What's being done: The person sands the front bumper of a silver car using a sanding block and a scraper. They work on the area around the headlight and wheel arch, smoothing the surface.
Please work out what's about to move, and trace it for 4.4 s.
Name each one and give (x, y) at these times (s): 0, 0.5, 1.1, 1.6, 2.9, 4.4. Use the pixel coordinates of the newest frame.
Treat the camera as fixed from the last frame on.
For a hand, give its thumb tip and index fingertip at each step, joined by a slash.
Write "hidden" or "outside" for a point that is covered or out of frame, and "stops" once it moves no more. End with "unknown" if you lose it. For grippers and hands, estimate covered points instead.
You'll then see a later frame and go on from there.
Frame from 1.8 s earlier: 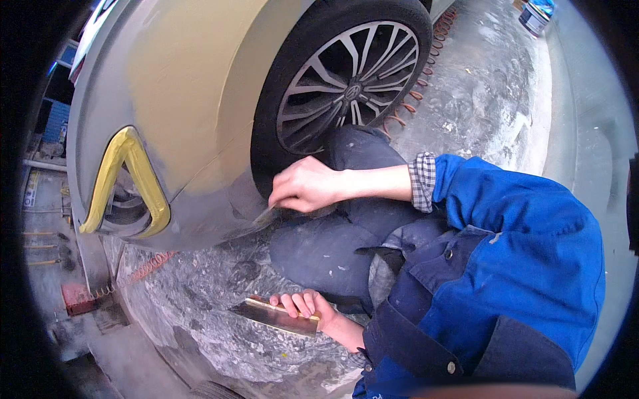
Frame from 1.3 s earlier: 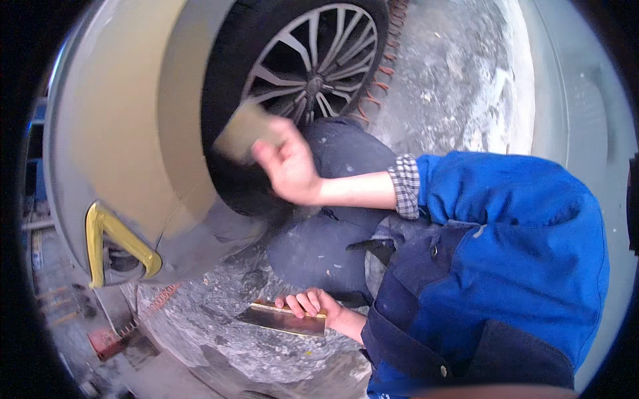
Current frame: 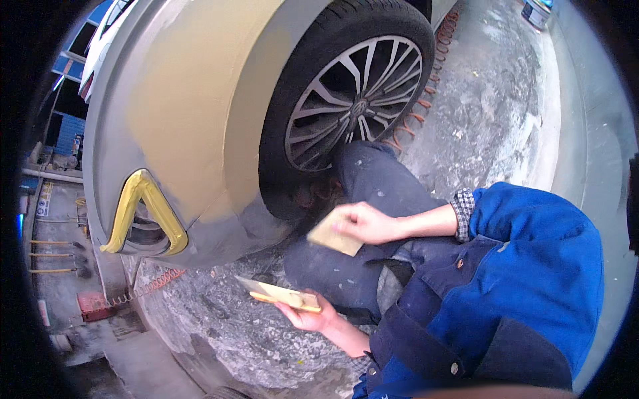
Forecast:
flat rectangular putty spreader: (337, 231) (342, 227) (344, 246) (272, 167) (207, 199) (231, 182)
wide scraper with orange handle: (280, 294) (287, 270) (284, 266) (295, 266) (305, 257) (304, 264)
left hand: (272, 306)/(269, 291) (282, 292)/(268, 279) (290, 283)/(271, 275) (296, 274)/(290, 261) (305, 269)/(302, 256) (303, 274)/(301, 262)
right hand: (332, 227)/(327, 227) (357, 250)/(344, 255) (362, 265)/(347, 272) (296, 192)/(274, 200) (233, 221)/(209, 227) (260, 205)/(233, 220)

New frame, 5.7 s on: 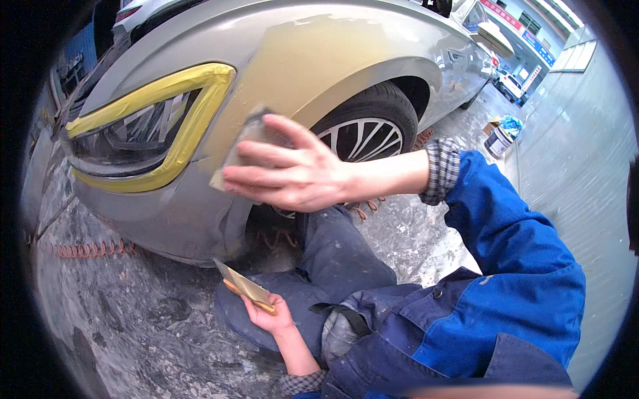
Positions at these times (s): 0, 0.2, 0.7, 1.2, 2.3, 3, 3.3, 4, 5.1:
flat rectangular putty spreader: (254, 155) (231, 151) (261, 169) (239, 134) (248, 122) (290, 150) (251, 118) (278, 162) (258, 94)
right hand: (261, 190)/(237, 188) (235, 189)/(208, 179) (277, 194)/(246, 191) (230, 172)/(218, 165) (239, 152)/(227, 149) (294, 177)/(272, 176) (249, 153)/(224, 148) (287, 187)/(264, 181) (268, 129)/(232, 130)

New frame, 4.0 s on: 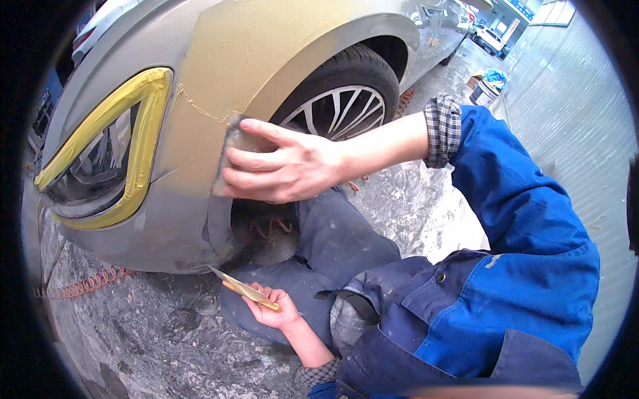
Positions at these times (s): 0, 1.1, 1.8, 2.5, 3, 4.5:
flat rectangular putty spreader: (245, 158) (205, 89) (222, 95) (263, 136) (316, 232) (208, 63)
wide scraper with orange handle: (246, 289) (246, 287) (247, 286) (245, 291) (249, 250) (280, 266)
left hand: (242, 298)/(243, 286) (243, 297)/(244, 284) (244, 295)/(243, 279) (239, 303)/(237, 285) (248, 279)/(228, 257) (269, 277)/(273, 264)
right hand: (261, 183)/(234, 184) (224, 126)/(183, 138) (237, 135)/(194, 145) (274, 171)/(245, 173) (335, 257)/(316, 266) (238, 93)/(188, 116)

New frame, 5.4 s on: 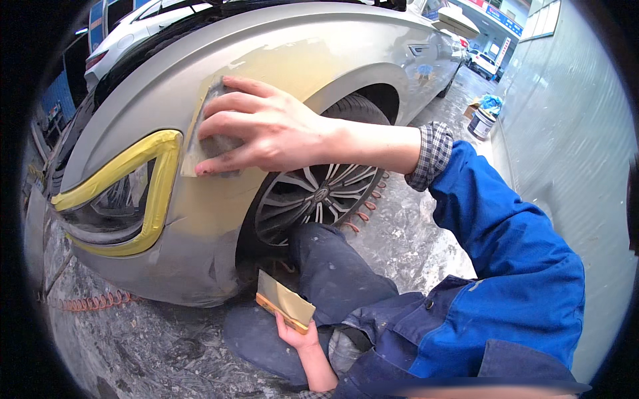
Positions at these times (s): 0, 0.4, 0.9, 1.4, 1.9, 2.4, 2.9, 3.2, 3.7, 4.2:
flat rectangular putty spreader: (216, 128) (210, 130) (275, 148) (224, 101) (307, 273) (309, 286) (230, 99) (214, 104) (228, 98) (220, 103)
wide scraper with orange handle: (285, 301) (285, 300) (285, 301) (285, 301) (249, 296) (248, 291) (275, 307) (287, 304) (292, 298) (294, 298)
left hand: (273, 312)/(276, 301) (273, 312)/(275, 300) (273, 312)/(276, 300) (274, 313)/(276, 300) (243, 318)/(235, 300) (247, 312)/(239, 299) (261, 320)/(267, 303) (274, 317)/(276, 299) (277, 312)/(280, 295) (279, 312)/(281, 294)
right hand: (237, 160)/(203, 175) (235, 159)/(196, 175) (284, 176)/(254, 185) (241, 120)/(200, 129) (324, 297)/(302, 303) (331, 303)/(312, 310) (249, 119)/(207, 117) (226, 127)/(190, 122) (245, 115)/(203, 110) (231, 127)/(192, 127)

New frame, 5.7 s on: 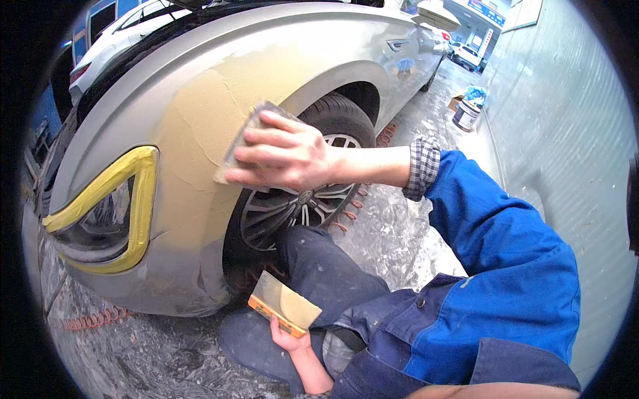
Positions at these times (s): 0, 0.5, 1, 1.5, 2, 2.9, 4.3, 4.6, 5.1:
flat rectangular putty spreader: (258, 146) (188, 98) (204, 142) (246, 159) (185, 167) (239, 185) (218, 91) (193, 109) (249, 162)
right hand: (252, 171)/(230, 175) (200, 111)/(166, 116) (216, 165)/(181, 168) (245, 193)/(224, 196) (199, 194)/(170, 210) (242, 209)/(227, 217) (236, 99)/(193, 106) (205, 124)/(168, 129) (251, 191)/(232, 196)

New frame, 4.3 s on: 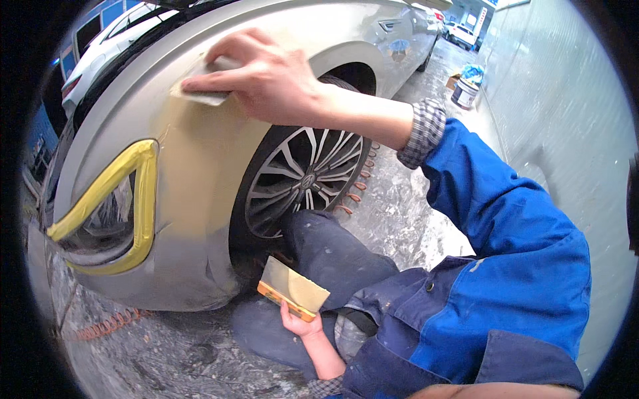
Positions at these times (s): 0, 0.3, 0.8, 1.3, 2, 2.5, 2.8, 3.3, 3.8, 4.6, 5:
flat rectangular putty spreader: (212, 80) (188, 101) (247, 147) (212, 66) (267, 82) (214, 118) (267, 105) (231, 71) (326, 218) (329, 177) (233, 53)
wide scraper with orange handle: (293, 288) (291, 291) (291, 291) (291, 290) (291, 291) (291, 290) (290, 291) (290, 292) (282, 281) (260, 278) (290, 278)
left hand: (279, 303)/(280, 286) (279, 305)/(279, 287) (278, 304)/(279, 288) (278, 304)/(278, 287) (278, 304)/(278, 287) (278, 306)/(277, 287) (277, 305)/(278, 288) (277, 306)/(277, 288) (263, 306)/(256, 287) (253, 302)/(239, 286) (279, 288)/(282, 277)
right hand: (230, 87)/(188, 96) (202, 114)/(165, 122) (252, 176)/(234, 182) (228, 73)/(194, 76) (271, 92)/(244, 96) (223, 143)/(199, 146) (270, 122)/(247, 130) (244, 83)/(214, 84) (337, 231)/(324, 246) (338, 191)/(324, 199) (259, 57)/(225, 57)

